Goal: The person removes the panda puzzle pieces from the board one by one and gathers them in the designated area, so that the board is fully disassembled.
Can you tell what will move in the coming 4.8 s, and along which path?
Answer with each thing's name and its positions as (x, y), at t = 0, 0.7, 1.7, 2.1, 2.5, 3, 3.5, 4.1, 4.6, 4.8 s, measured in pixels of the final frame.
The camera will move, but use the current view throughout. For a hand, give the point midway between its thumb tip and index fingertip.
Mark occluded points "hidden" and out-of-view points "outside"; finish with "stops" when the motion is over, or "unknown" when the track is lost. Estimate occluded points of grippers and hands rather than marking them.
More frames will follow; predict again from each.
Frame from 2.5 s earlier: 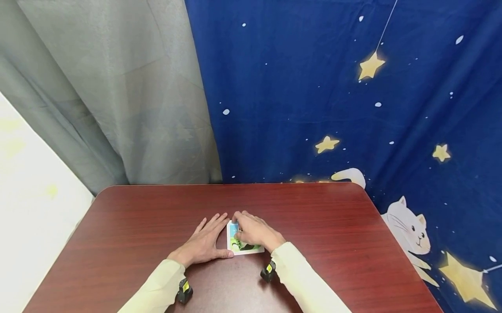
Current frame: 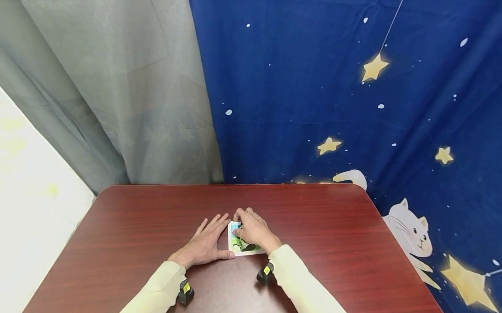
light blue corner puzzle piece: (235, 229) (237, 228) (266, 222) (272, 221) stops
right hand: (230, 229) (235, 225) (263, 222) (270, 221) (272, 220) (272, 220) (271, 220) (268, 218) (249, 227) (247, 229)

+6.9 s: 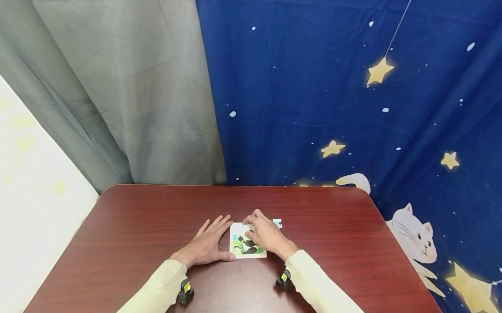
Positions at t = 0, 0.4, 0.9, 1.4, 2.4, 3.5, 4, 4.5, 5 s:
panda face edge puzzle piece: (247, 229) (247, 228) (246, 230) (247, 229) (268, 226) (289, 221) stops
right hand: (240, 230) (240, 229) (240, 232) (241, 231) (261, 226) (284, 221) stops

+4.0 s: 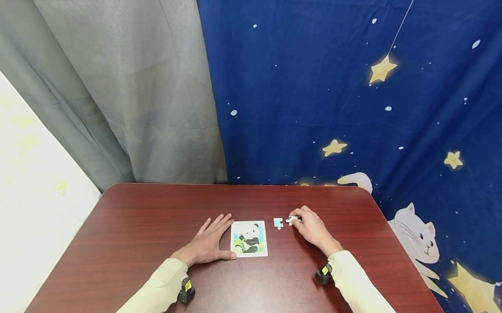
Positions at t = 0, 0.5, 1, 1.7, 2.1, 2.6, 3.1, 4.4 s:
right hand: (287, 221) (286, 220) (286, 221) (285, 220) (288, 215) (262, 225) (256, 229) (251, 230)

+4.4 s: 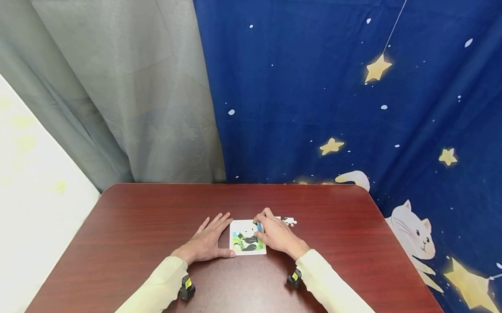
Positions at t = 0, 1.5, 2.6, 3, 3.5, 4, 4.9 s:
panda ear corner puzzle piece: (258, 227) (271, 223) (305, 219) stops
right hand: (249, 229) (265, 224) (300, 218) (299, 221) (299, 221) (291, 219) (245, 228)

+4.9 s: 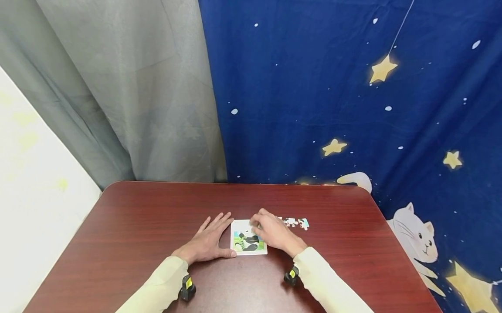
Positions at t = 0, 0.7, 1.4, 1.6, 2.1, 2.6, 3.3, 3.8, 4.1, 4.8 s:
blue and green edge puzzle piece: (238, 237) (238, 237) (238, 237) (238, 237) (238, 238) (240, 232) (265, 233) (278, 237) stops
right hand: (246, 228) (238, 238) (237, 239) (237, 239) (235, 241) (236, 235) (262, 232) (275, 236) stops

